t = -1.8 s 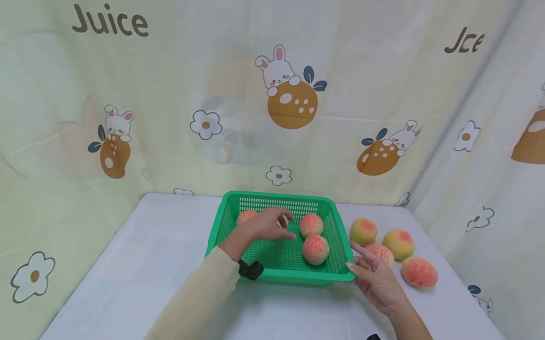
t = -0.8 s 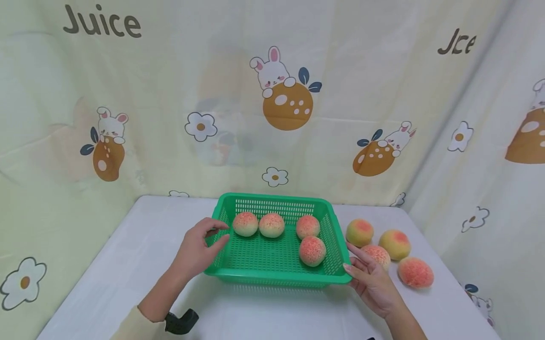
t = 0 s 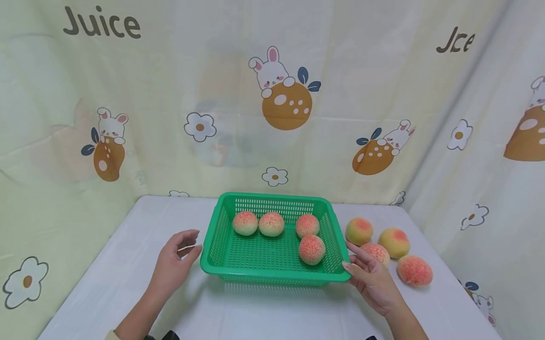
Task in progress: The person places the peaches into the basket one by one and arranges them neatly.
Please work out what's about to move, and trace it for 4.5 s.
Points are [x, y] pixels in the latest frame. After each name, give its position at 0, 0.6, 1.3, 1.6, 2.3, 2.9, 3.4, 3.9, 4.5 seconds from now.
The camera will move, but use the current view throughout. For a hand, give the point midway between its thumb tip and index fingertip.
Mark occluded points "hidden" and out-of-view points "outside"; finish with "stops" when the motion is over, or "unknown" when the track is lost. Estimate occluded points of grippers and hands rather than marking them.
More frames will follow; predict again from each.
right hand: [350, 248] [352, 250] [369, 249] [383, 248] [416, 254] [422, 252] [419, 256] stops

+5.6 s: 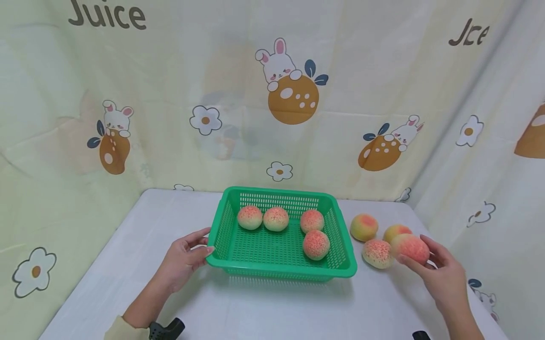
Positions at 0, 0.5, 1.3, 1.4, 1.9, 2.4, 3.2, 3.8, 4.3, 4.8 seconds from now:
pink and cream peach: [410, 250] [390, 240] [360, 229] [356, 229] [335, 224] [315, 226] [295, 229] [287, 232] [282, 234] [276, 239]
right hand: [416, 239] [396, 232] [366, 222] [364, 220] [342, 218] [323, 219] [302, 224] [294, 227] stops

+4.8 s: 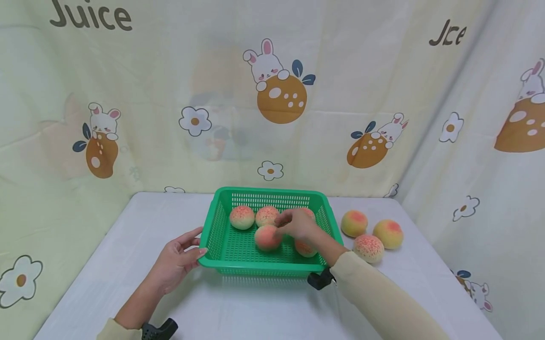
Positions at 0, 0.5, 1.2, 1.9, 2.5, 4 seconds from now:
pink and cream peach: [268, 238] [263, 252] [263, 252] [263, 252] [262, 251] [269, 248]
right hand: [283, 226] [282, 230] [278, 234] [269, 235] [267, 242] [277, 241]

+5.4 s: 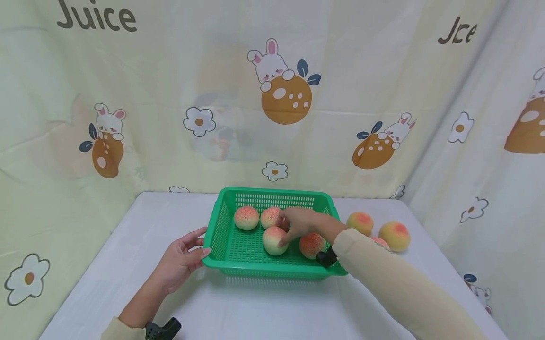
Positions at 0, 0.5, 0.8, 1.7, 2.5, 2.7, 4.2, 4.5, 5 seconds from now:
right hand: [286, 235] [286, 233] [288, 224] [340, 216] [383, 231] [386, 234] [378, 241] [379, 241] [380, 236]

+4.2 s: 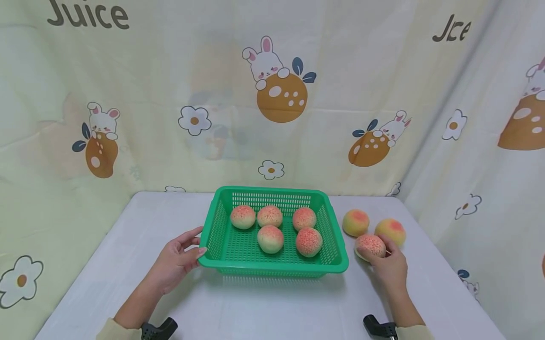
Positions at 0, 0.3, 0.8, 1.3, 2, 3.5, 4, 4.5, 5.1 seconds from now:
red-speckled peach: [370, 248] [370, 248] [371, 244] [359, 235] [316, 231] [248, 230] [237, 230] [233, 233] [233, 236]
right hand: [374, 238] [375, 239] [376, 233] [365, 226] [322, 222] [258, 223] [248, 222] [243, 225] [243, 227]

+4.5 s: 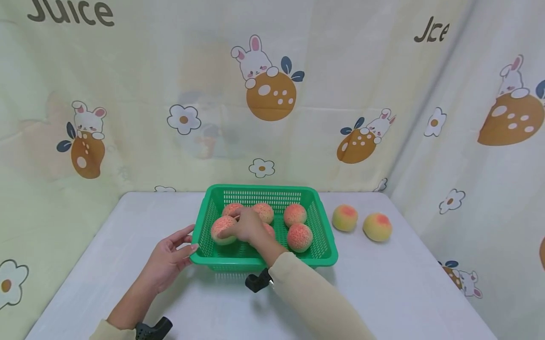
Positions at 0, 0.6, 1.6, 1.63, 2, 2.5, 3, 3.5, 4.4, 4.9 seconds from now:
right hand: [234, 223] [234, 225] [237, 224] [237, 224] [240, 220] [258, 211] [279, 210] [305, 211] [368, 213] [383, 219]

